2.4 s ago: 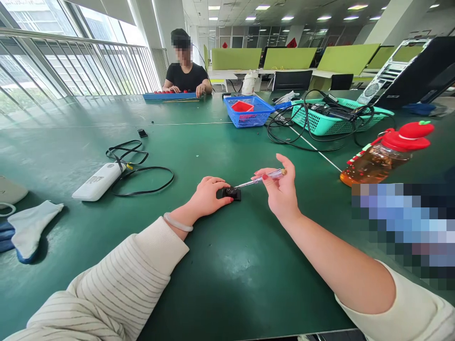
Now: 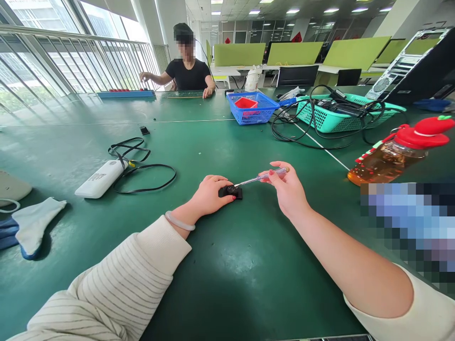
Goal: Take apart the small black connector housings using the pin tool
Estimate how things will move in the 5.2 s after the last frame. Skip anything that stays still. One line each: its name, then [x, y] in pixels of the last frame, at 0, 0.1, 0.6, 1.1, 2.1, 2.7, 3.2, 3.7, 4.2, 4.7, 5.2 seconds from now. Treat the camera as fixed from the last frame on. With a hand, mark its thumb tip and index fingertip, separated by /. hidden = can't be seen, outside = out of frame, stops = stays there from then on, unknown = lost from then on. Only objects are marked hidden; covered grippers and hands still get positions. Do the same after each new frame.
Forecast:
clear-handled screwdriver pin tool: [262, 177] [261, 177] [260, 179] [260, 179] [265, 179] [266, 180] [269, 181] [272, 188] [260, 207] [260, 201] [257, 204]
right hand: [268, 168]/[271, 166] [267, 169]/[270, 168] [263, 172]/[269, 170] [264, 169]/[268, 171] [269, 168]/[276, 168] [271, 167]/[278, 168] [264, 177]/[275, 176] [268, 175]/[262, 188] [246, 204]/[252, 213] [250, 195]/[252, 205] [246, 199]/[250, 209]

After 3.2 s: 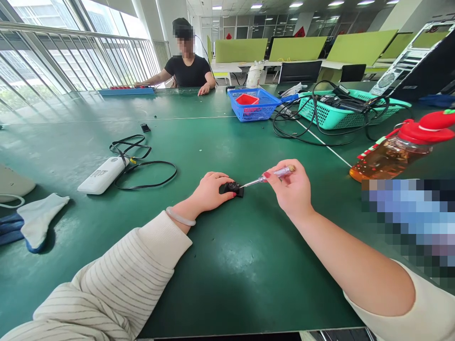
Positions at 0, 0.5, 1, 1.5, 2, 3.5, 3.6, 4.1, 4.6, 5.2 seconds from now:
clear-handled screwdriver pin tool: [269, 177] [272, 184] [260, 202] [260, 197] [257, 200] [268, 188] [268, 186] [270, 189] [269, 187] [266, 192]
right hand: [265, 172]/[275, 172] [269, 170]/[262, 184] [246, 199]/[252, 209] [250, 191]/[252, 200] [246, 195]/[251, 204] [258, 175]/[261, 191] [262, 171]/[260, 189] [262, 176]/[261, 193] [259, 180]/[260, 194] [254, 187]/[257, 199]

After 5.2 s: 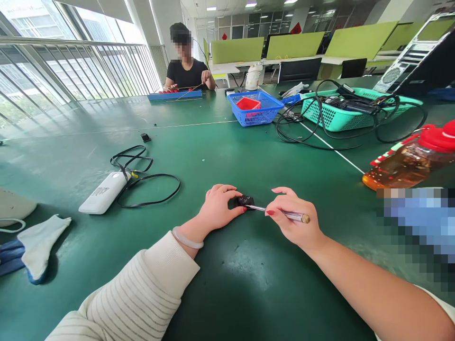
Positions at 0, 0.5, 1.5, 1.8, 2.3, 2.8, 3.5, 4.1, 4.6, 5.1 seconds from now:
clear-handled screwdriver pin tool: [280, 213] [279, 216] [276, 217] [272, 223] [269, 198] [278, 206] [278, 211] [272, 220] [278, 211] [283, 188]
small black connector insert with metal contacts: hidden hidden hidden hidden [250, 185] [246, 177] stops
left hand: [245, 209]/[243, 197] [245, 209]/[242, 198] [244, 209]/[243, 198] [245, 209]/[243, 198] [245, 210]/[243, 198] [246, 212]/[243, 198] [245, 214]/[241, 199] [246, 215]/[241, 200] [247, 210]/[245, 199] [229, 193]/[233, 186]
right hand: [266, 208]/[269, 219] [264, 212]/[268, 222] [263, 212]/[267, 224] [257, 219]/[263, 228] [259, 201]/[258, 199] [273, 198]/[269, 206] [270, 201]/[268, 206] [263, 215]/[265, 223] [269, 203]/[269, 214] [272, 186]/[275, 190]

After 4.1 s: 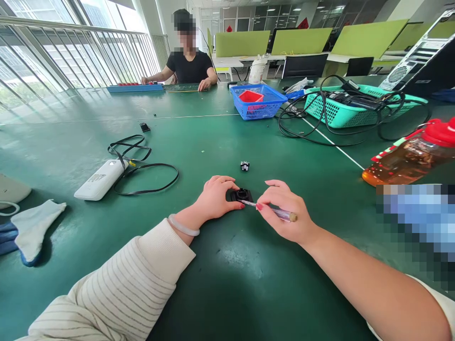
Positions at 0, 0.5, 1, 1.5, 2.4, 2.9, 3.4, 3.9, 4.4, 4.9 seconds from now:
clear-handled screwdriver pin tool: [269, 209] [275, 200] [281, 178] [265, 171] [257, 178] [255, 183] [281, 186] [277, 190] stops
black connector housing: [240, 196] [240, 195] [242, 194] [243, 196] hidden hidden hidden hidden [205, 191] [200, 210]
small black connector insert with metal contacts: [245, 166] [245, 166] [245, 166] [245, 166] [234, 173] [243, 189] [244, 190] [240, 190] [238, 196] [194, 202]
left hand: [243, 207]/[239, 192] [244, 201]/[243, 190] [227, 184]/[231, 177] [248, 201]/[252, 187] [221, 182]/[226, 169] [241, 194]/[239, 166] [240, 193]/[231, 169] [242, 195]/[233, 175] [246, 201]/[247, 193] [211, 214]/[213, 212]
right hand: [260, 204]/[262, 212] [267, 192]/[267, 204] [270, 176]/[274, 181] [263, 174]/[260, 170] [259, 183]/[252, 178] [258, 185]/[251, 182] [288, 168]/[280, 185] [285, 169]/[278, 190] [290, 165]/[282, 185] [289, 164]/[282, 184]

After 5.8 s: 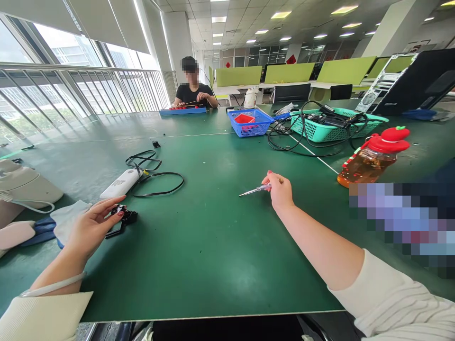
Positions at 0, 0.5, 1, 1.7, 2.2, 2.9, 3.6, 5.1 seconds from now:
clear-handled screwdriver pin tool: [262, 189] [261, 188] [261, 189] [260, 190] [260, 190] [259, 190] [247, 213] [246, 209]
black connector housing: [129, 217] [128, 219] [128, 220] [128, 221] [128, 217] [176, 215] [230, 196] [230, 195]
left hand: [127, 212]/[125, 201] [130, 216]/[134, 209] [129, 219]/[127, 210] [120, 220]/[125, 207] [125, 220]/[134, 206] [177, 220]/[178, 208] [231, 200]/[233, 184] [231, 200]/[234, 193]
right hand: [266, 171]/[264, 185] [264, 172]/[262, 185] [263, 173]/[262, 185] [262, 173]/[261, 185] [262, 174]/[260, 186] [262, 171]/[257, 190] [234, 217]/[247, 218] [231, 211]/[243, 216]

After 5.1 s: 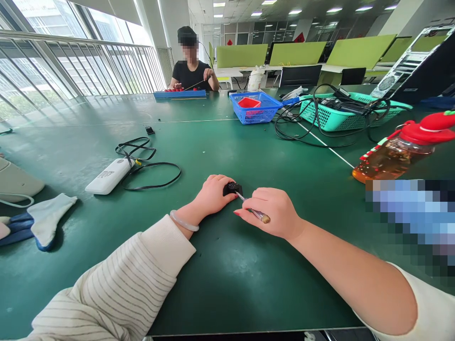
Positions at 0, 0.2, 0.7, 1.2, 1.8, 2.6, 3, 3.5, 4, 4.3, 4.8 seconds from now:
clear-handled screwdriver pin tool: [253, 208] [246, 214] [259, 201] [267, 185] [266, 195] [263, 186] [267, 179] stops
black connector housing: [232, 189] [233, 190] [233, 189] [233, 190] [233, 189] [233, 190] [234, 192] [233, 194] [236, 203] stops
left hand: [234, 195]/[236, 187] [233, 195]/[236, 186] [236, 194]/[236, 186] [236, 195]/[236, 186] [236, 196]/[235, 186] [236, 196]/[235, 187] [237, 198]/[237, 187] [237, 200]/[238, 191] [238, 212]/[240, 201] stops
right hand: [236, 211]/[249, 215] [233, 218]/[244, 217] [247, 197]/[252, 206] [269, 165]/[264, 185] [255, 186]/[256, 201] [252, 182]/[254, 190] [264, 169]/[268, 179] [264, 172]/[270, 180] [268, 166]/[266, 181] [276, 162]/[267, 181] [281, 157]/[264, 169]

